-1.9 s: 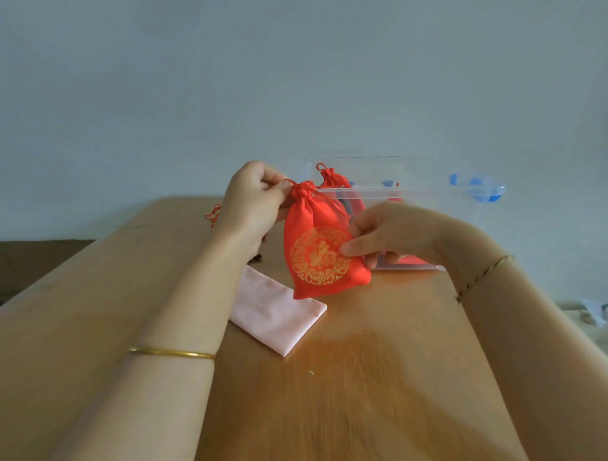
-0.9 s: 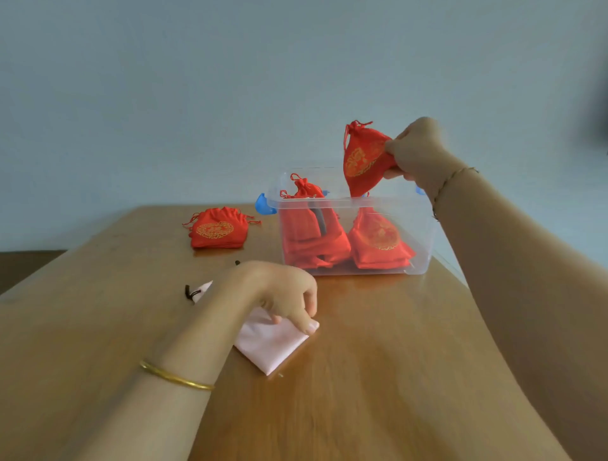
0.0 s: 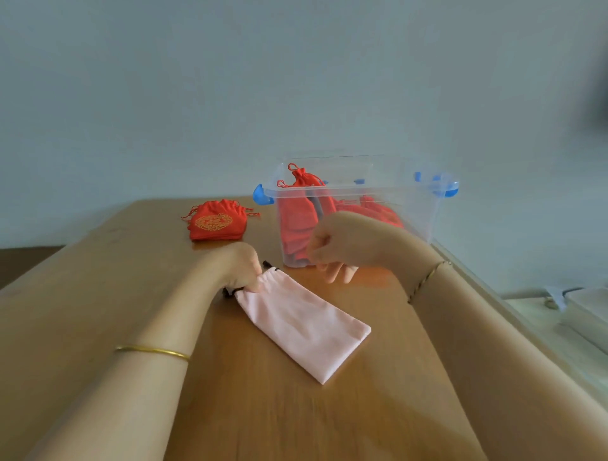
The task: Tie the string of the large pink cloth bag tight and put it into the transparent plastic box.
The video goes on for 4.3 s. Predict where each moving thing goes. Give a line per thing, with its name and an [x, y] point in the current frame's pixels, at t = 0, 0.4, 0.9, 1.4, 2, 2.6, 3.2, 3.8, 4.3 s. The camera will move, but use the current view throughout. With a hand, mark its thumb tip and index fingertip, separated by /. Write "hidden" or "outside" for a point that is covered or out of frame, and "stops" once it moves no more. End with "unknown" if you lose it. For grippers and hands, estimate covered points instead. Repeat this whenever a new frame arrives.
pink drawstring bag with black cord: [299, 321] [303, 326] [301, 304] [287, 305] [263, 337] [273, 372] [310, 365] [334, 340] [343, 315]
left hand: [251, 286]/[253, 287] [291, 256]/[297, 249] [282, 252]/[283, 238] [256, 233]/[256, 250] [302, 238]/[322, 238] [321, 259]/[323, 272] [306, 229]/[311, 246] [300, 217]/[315, 226] [301, 238]/[307, 230]
right hand: [316, 256]/[316, 265] [323, 255]/[304, 254] [335, 227]/[340, 235] [377, 244]/[377, 251] [366, 251]/[361, 257] [309, 214]/[308, 227] [315, 247]/[316, 249] [324, 212]/[326, 217] [319, 227]/[322, 244]

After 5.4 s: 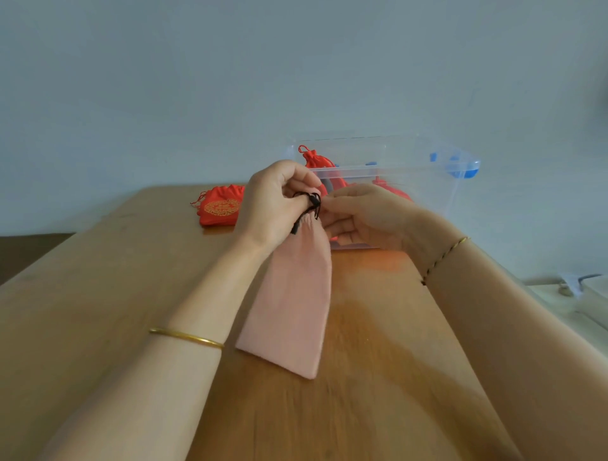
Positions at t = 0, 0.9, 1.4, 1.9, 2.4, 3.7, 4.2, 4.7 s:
pink drawstring bag with black cord: [293, 297] [290, 288] [288, 285] [295, 279] [274, 276] [339, 298] [336, 304] [326, 292]
left hand: [309, 198]/[319, 185] [298, 197]/[315, 180] [292, 196]/[308, 175] [282, 186]/[288, 212] [270, 171]/[268, 191] [310, 215]/[313, 225] [310, 213]/[312, 222] [299, 209]/[297, 212]
right hand: [317, 202]/[311, 213] [333, 190]/[338, 195] [318, 196]/[320, 206] [325, 182]/[336, 191] [313, 200]/[325, 214] [319, 217]/[310, 217] [317, 218]/[307, 215] [292, 229]/[301, 215]

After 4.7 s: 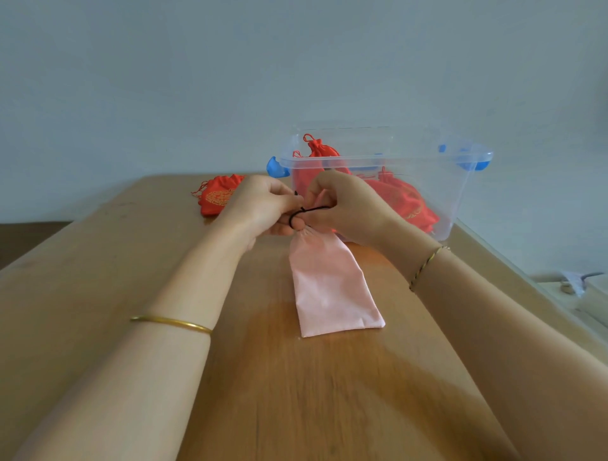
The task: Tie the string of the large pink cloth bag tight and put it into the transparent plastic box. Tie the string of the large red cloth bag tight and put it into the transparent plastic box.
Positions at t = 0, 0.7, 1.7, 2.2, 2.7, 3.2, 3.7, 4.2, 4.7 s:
pink drawstring bag with black cord: [331, 285] [308, 294] [287, 278] [326, 266] [349, 143] [367, 165] [382, 181] stops
red drawstring bag with gold emblem: [219, 195] [219, 195] [219, 195] [219, 195] [219, 195] [249, 173] [239, 175] [235, 184] [236, 190]
left hand: [304, 199]/[302, 202] [284, 193]/[285, 187] [291, 205]/[291, 209] [289, 188]/[288, 193] [262, 131]/[267, 135] [242, 178]/[250, 169] [238, 189]/[245, 184] [238, 193]/[235, 187] [245, 206]/[246, 207]
right hand: [297, 220]/[306, 205] [318, 215]/[317, 224] [337, 225]/[343, 229] [318, 255]/[332, 240] [362, 126]/[364, 126] [387, 144]/[403, 143] [367, 146]/[368, 146] [282, 211]/[282, 221] [281, 228]/[285, 238]

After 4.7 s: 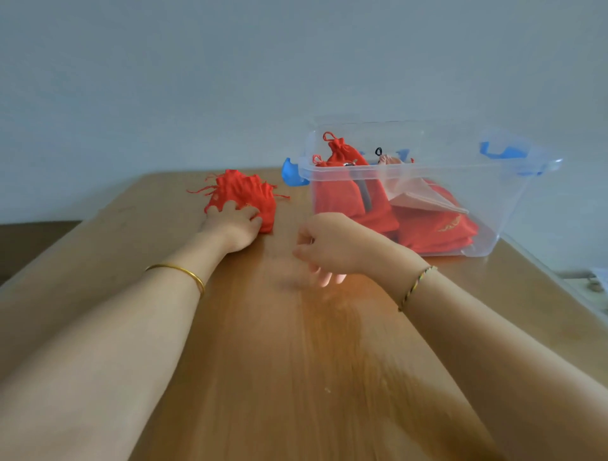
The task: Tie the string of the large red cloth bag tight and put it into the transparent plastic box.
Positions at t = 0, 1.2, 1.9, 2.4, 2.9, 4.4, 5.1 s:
red drawstring bag with gold emblem: [247, 202] [271, 249] [299, 387] [370, 361] [364, 357] hidden outside
left hand: [255, 212]/[255, 211] [264, 235]/[253, 217] [295, 242]/[304, 228] [308, 251]/[314, 264] [292, 288]/[299, 287] [347, 221]/[360, 220] [360, 263]/[358, 296]
right hand: [299, 247]/[304, 259] [302, 264]/[311, 278] [363, 260]/[360, 215] [364, 263]/[372, 286] [376, 256]/[373, 279] [373, 173]/[372, 210] [352, 211]/[338, 235]

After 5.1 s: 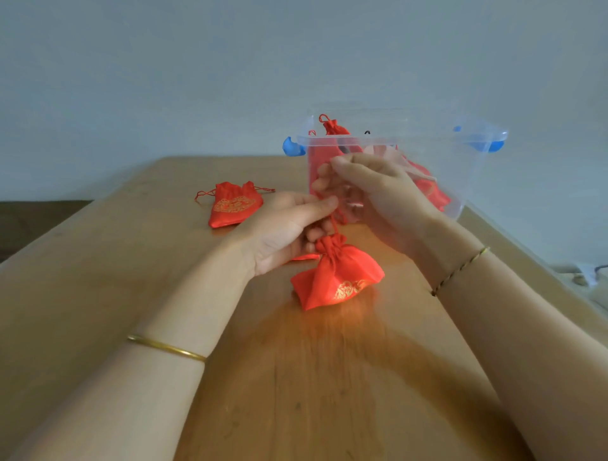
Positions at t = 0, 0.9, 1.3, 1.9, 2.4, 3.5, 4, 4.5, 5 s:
red drawstring bag with gold emblem: [338, 275] [338, 269] [340, 261] [334, 265] [332, 258] [332, 273] [331, 280] [329, 276] [327, 269]
left hand: [339, 201]/[336, 222] [323, 201]/[334, 209] [318, 213]/[327, 200] [319, 201]/[326, 190] [319, 196]/[323, 192] [324, 197]/[331, 210] [333, 218]/[332, 227] [315, 212]/[315, 216] [302, 203]/[304, 197]
right hand: [333, 158]/[321, 174] [337, 175]/[336, 183] [335, 192]/[323, 197] [318, 207]/[316, 212] [338, 185]/[347, 204] [355, 165]/[359, 190] [338, 202]/[332, 212] [315, 233]/[321, 224] [325, 221]/[324, 225]

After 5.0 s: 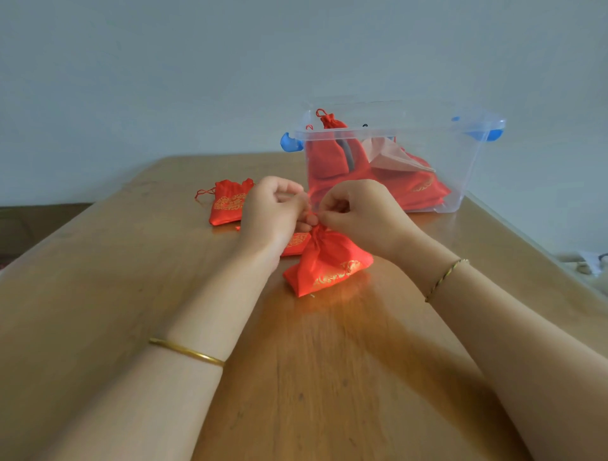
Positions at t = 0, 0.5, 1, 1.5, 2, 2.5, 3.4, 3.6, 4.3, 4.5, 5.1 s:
red drawstring bag with gold emblem: [328, 262] [343, 253] [348, 243] [338, 243] [330, 241] [319, 224] [384, 150] stops
red drawstring bag with gold emblem: [296, 241] [296, 241] [296, 241] hidden hidden hidden [287, 225] [289, 229] [321, 250] [313, 248] [326, 254]
left hand: [301, 197]/[302, 191] [310, 206]/[311, 201] [302, 184]/[301, 170] [329, 201]/[329, 191] [310, 196]/[311, 198] [289, 179]/[293, 181] [284, 223]/[261, 206] [281, 230]/[254, 204] [312, 216]/[316, 219] [300, 210]/[303, 215] [270, 211]/[278, 210]
right hand: [325, 215]/[323, 218] [332, 206]/[334, 207] [345, 199]/[350, 212] [335, 197]/[341, 208] [336, 202]/[337, 210] [331, 228]/[331, 215] [410, 92]/[403, 101] [395, 104]/[377, 95] [346, 221]/[334, 213] [351, 212]/[338, 218] [359, 202]/[376, 221]

